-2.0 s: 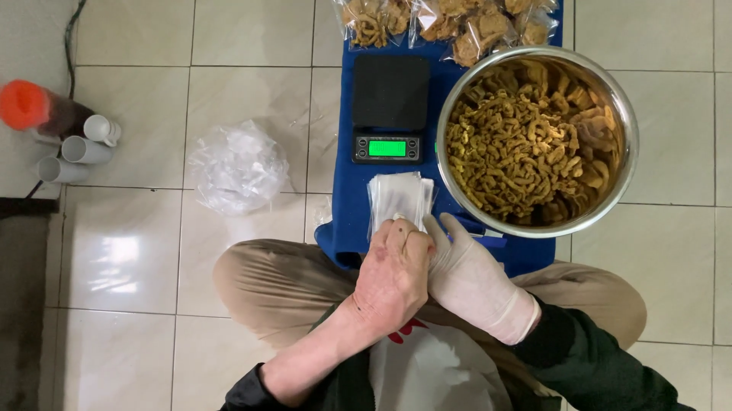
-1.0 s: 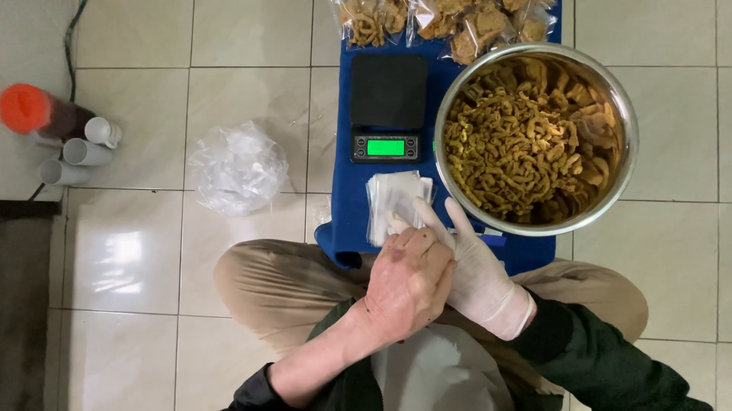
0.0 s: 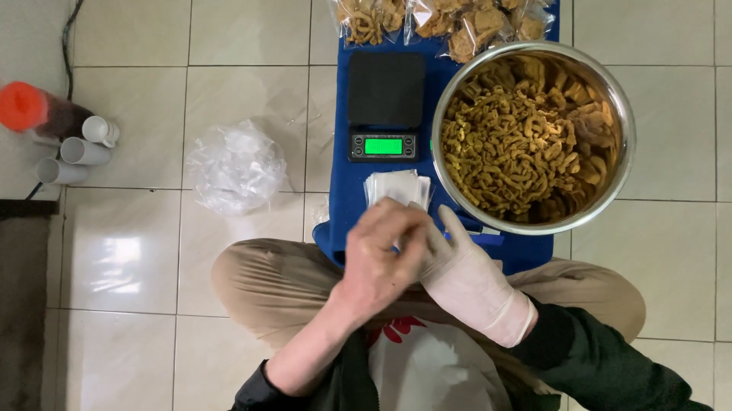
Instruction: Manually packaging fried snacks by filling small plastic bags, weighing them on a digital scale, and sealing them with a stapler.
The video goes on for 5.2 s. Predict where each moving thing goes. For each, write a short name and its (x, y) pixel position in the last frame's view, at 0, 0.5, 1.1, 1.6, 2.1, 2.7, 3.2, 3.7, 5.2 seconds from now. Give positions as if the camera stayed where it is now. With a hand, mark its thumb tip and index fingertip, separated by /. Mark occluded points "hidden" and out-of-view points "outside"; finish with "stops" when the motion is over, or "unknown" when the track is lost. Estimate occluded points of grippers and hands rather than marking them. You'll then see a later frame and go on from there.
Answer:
left hand: (424, 230)/(432, 230) (418, 246)/(421, 233) (404, 238)/(403, 238) (403, 238)/(405, 242) (413, 242)/(412, 236) (403, 249)/(405, 253) (416, 248)/(413, 241) (406, 247)/(408, 255) (429, 243)/(421, 227)
right hand: (436, 237)/(420, 220) (420, 269)/(412, 250) (409, 296)/(398, 248) (408, 294)/(402, 249) (408, 297)/(407, 259) (403, 292)/(398, 249) (407, 297)/(403, 256) (407, 309)/(393, 264) (515, 293)/(422, 221)

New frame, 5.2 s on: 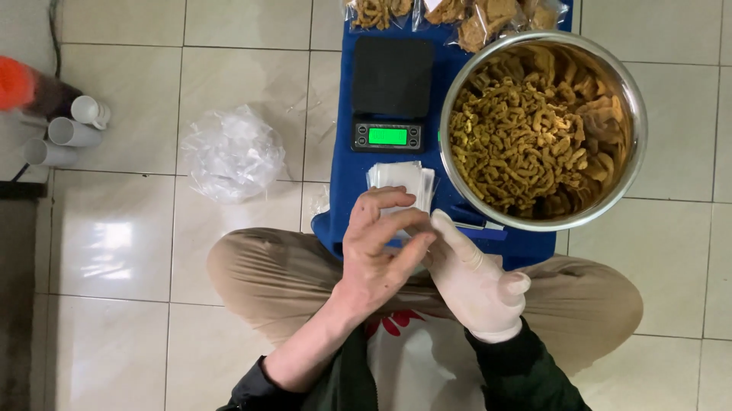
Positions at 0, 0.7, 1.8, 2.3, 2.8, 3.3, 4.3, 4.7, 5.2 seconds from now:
small clear plastic bag: hidden hidden (399, 196) (399, 196) (399, 197) (399, 200) (397, 202) (400, 211) (403, 256)
left hand: (434, 234)/(426, 217) (427, 242)/(429, 243) (391, 216)/(394, 220) (392, 238)/(392, 214) (392, 226)/(387, 224) (385, 228)/(387, 225) (390, 223)/(390, 224) (383, 234)/(387, 227) (374, 259)/(386, 259)
right hand: (523, 287)/(428, 211) (481, 293)/(429, 229) (458, 245)/(451, 231) (427, 254)/(422, 242) (423, 256)/(415, 245) (422, 258)/(414, 246) (418, 260)/(410, 246) (434, 256)/(436, 228) (425, 249)/(409, 239)

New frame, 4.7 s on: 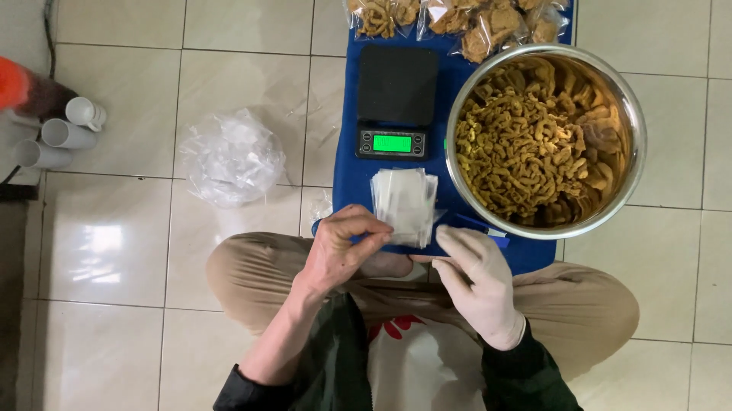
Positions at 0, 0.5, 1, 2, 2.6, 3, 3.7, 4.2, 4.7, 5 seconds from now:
small clear plastic bag: (405, 217) (408, 262) (411, 256) (432, 263) (419, 256) (397, 247) (398, 241) (437, 197) (470, 179) (471, 185)
curled fried snack piece: hidden hidden hidden hidden hidden hidden hidden (522, 117) (526, 153) (487, 169)
left hand: (386, 240)/(390, 233) (378, 265)/(390, 264) (397, 257)/(391, 258) (423, 261)/(417, 263) (407, 240)/(406, 219) (388, 231)/(392, 228) (388, 220)/(396, 219) (429, 174)/(438, 170) (460, 152)/(473, 145) (461, 153)/(473, 145)
right hand: (437, 263)/(440, 235) (429, 255)/(414, 245) (413, 271)/(419, 247) (445, 260)/(443, 258) (466, 219)/(465, 207) (514, 134)/(509, 109) (509, 122)/(513, 113) (532, 128)/(534, 106) (516, 161)/(521, 134) (502, 171)/(495, 149)

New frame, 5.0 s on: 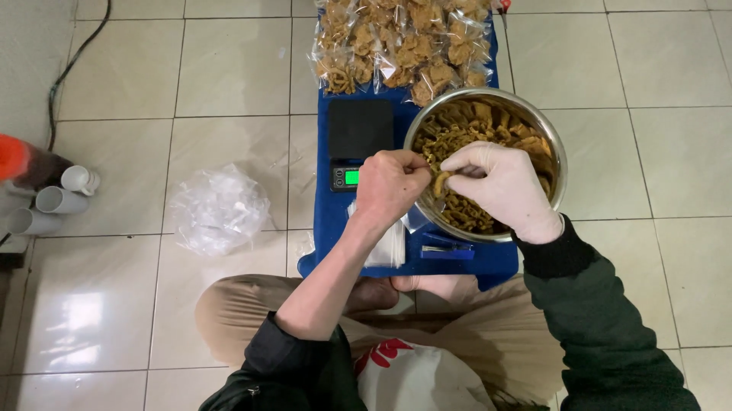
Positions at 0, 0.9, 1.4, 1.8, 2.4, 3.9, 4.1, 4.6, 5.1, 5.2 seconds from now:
small clear plastic bag: (430, 199) (439, 193) (440, 193) (437, 199) (432, 208) (428, 208) (433, 209) (437, 211) (440, 214) (442, 216)
left hand: (418, 174)/(428, 168) (426, 169)/(436, 164) (431, 170)/(443, 165) (438, 167)/(449, 166) (441, 218)/(436, 171) (445, 233)/(439, 175) (446, 238)/(444, 176) (450, 245)/(455, 197) (450, 247)/(469, 190) (450, 250)/(473, 193)
right hand: (452, 183)/(444, 166) (456, 188)/(434, 162) (460, 181)/(442, 163) (439, 208)/(435, 195) (450, 212)/(440, 206) (489, 166)/(478, 147) (473, 180)/(459, 162) (471, 203)/(447, 191) (481, 205)/(467, 189) (475, 203)/(476, 198)

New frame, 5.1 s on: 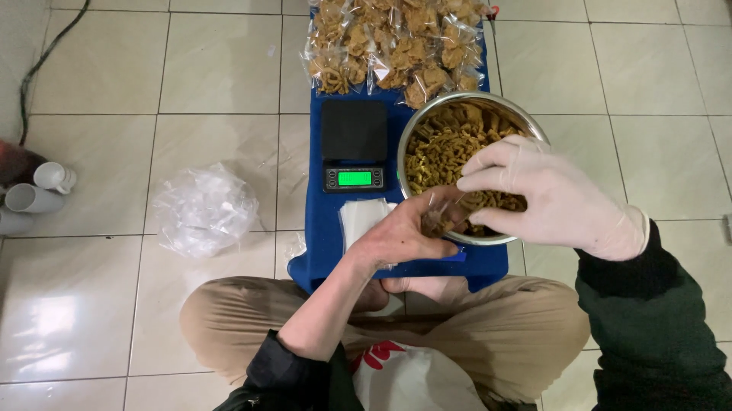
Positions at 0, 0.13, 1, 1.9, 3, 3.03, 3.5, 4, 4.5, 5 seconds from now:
small clear plastic bag: (438, 218) (440, 220) (435, 219) (395, 215) (408, 214) (408, 214) (419, 210) (425, 209) (396, 207) (393, 204)
left hand: (448, 252)/(466, 194) (448, 254)/(470, 198) (437, 239)/(436, 226) (414, 237)/(408, 201) (423, 242)/(415, 194) (422, 242)/(415, 194) (424, 236)/(416, 192) (428, 240)/(423, 196) (425, 233)/(415, 192) (413, 228)/(406, 189)
right hand: (481, 210)/(468, 194) (474, 208)/(476, 203) (482, 202)/(466, 183) (458, 180)/(454, 183) (457, 176)/(458, 182) (458, 175)/(459, 181) (480, 169)/(474, 160) (457, 186)/(441, 180) (460, 158)/(452, 152) (441, 173)/(433, 167)

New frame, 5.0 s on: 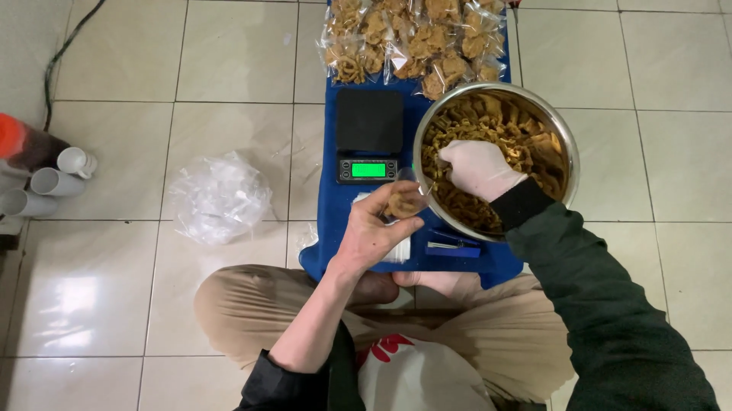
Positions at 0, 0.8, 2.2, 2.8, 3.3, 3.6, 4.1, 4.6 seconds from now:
small clear plastic bag: (404, 200) (411, 207) (398, 210) (415, 212) (422, 218) (424, 224) (426, 226) (430, 236)
left hand: (424, 224)/(417, 185) (427, 230)/(420, 189) (415, 233)/(411, 196) (419, 236)/(423, 197) (422, 240)/(428, 202) (430, 243)/(435, 207) (437, 249)/(442, 210) (431, 230)/(430, 209)
right hand: (453, 168)/(445, 162) (457, 157)/(459, 160) (445, 181)/(450, 177) (452, 198)/(439, 185) (443, 213)/(439, 211) (436, 223)/(433, 223) (448, 217)/(445, 214) (449, 223)/(441, 224)

